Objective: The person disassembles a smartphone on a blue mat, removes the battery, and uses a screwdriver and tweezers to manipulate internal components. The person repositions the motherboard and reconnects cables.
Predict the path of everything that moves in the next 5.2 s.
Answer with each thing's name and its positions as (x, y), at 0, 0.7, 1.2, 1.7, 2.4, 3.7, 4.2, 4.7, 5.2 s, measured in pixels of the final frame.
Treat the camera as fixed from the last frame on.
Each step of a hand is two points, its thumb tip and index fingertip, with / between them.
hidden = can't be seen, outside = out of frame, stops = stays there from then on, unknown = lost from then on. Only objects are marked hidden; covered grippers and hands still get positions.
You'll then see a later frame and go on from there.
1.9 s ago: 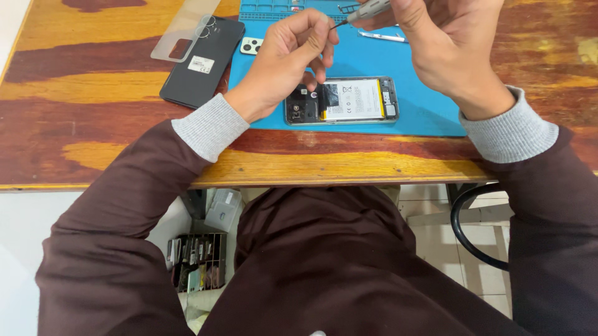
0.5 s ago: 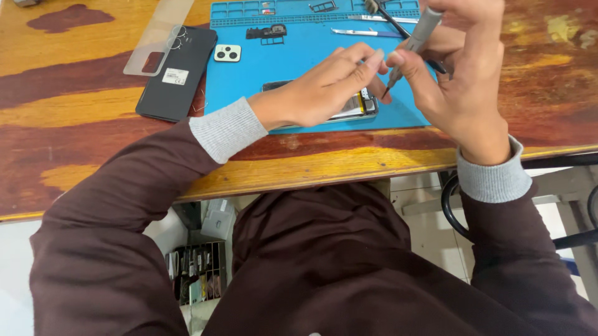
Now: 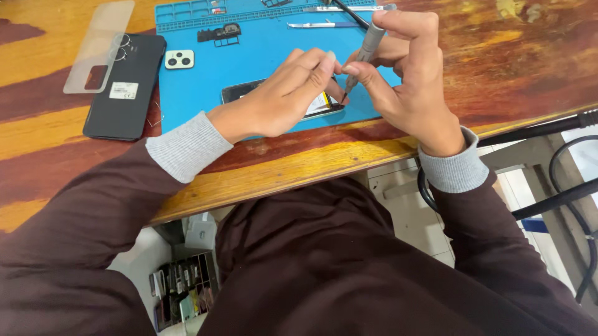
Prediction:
gray precision screwdriver: (366, 51) (356, 55) (354, 61) (357, 62) (356, 60) (352, 62) (350, 12) outside outside
left hand: (328, 66)/(340, 85) (321, 62)/(337, 83) (270, 26)/(306, 33) (302, 84)/(306, 62) (303, 136)/(305, 79) (296, 118)/(307, 85) (297, 127)/(311, 71) (299, 124)/(309, 76) (269, 87)/(266, 57)
right hand: (348, 63)/(383, 25) (340, 73)/(368, 36) (361, 77)/(373, 34) (366, 67)/(379, 51) (367, 40)/(381, 41) (351, 75)/(376, 43) (350, 26)/(369, 1) unknown

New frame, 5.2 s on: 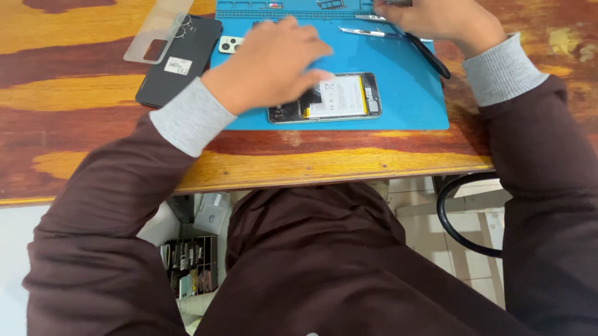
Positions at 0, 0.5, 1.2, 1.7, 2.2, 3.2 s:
gray precision screwdriver: (397, 3) (349, 26) (346, 11) (349, 8) (366, 11) outside
left hand: (324, 84)/(326, 55) (280, 29)/(263, 12) outside/(265, 11) (297, 12)/(274, 22) (294, 30)/(275, 20) (306, 14)/(312, 18)
right hand: (377, 8)/(383, 6) (333, 33)/(339, 24) (341, 27)/(345, 8) (341, 28)/(347, 8) (353, 33)/(351, 22) (321, 7)/(329, 10)

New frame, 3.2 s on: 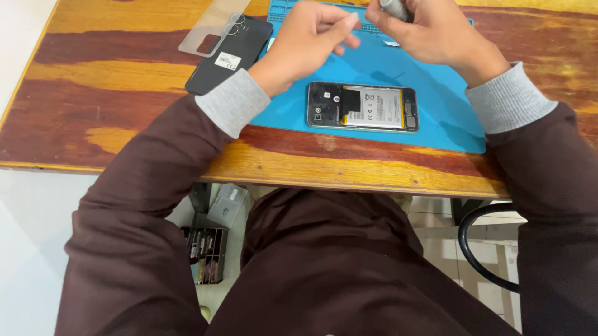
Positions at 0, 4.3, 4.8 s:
left hand: (356, 24)/(360, 29) (348, 9)/(355, 27) (350, 11)/(358, 27)

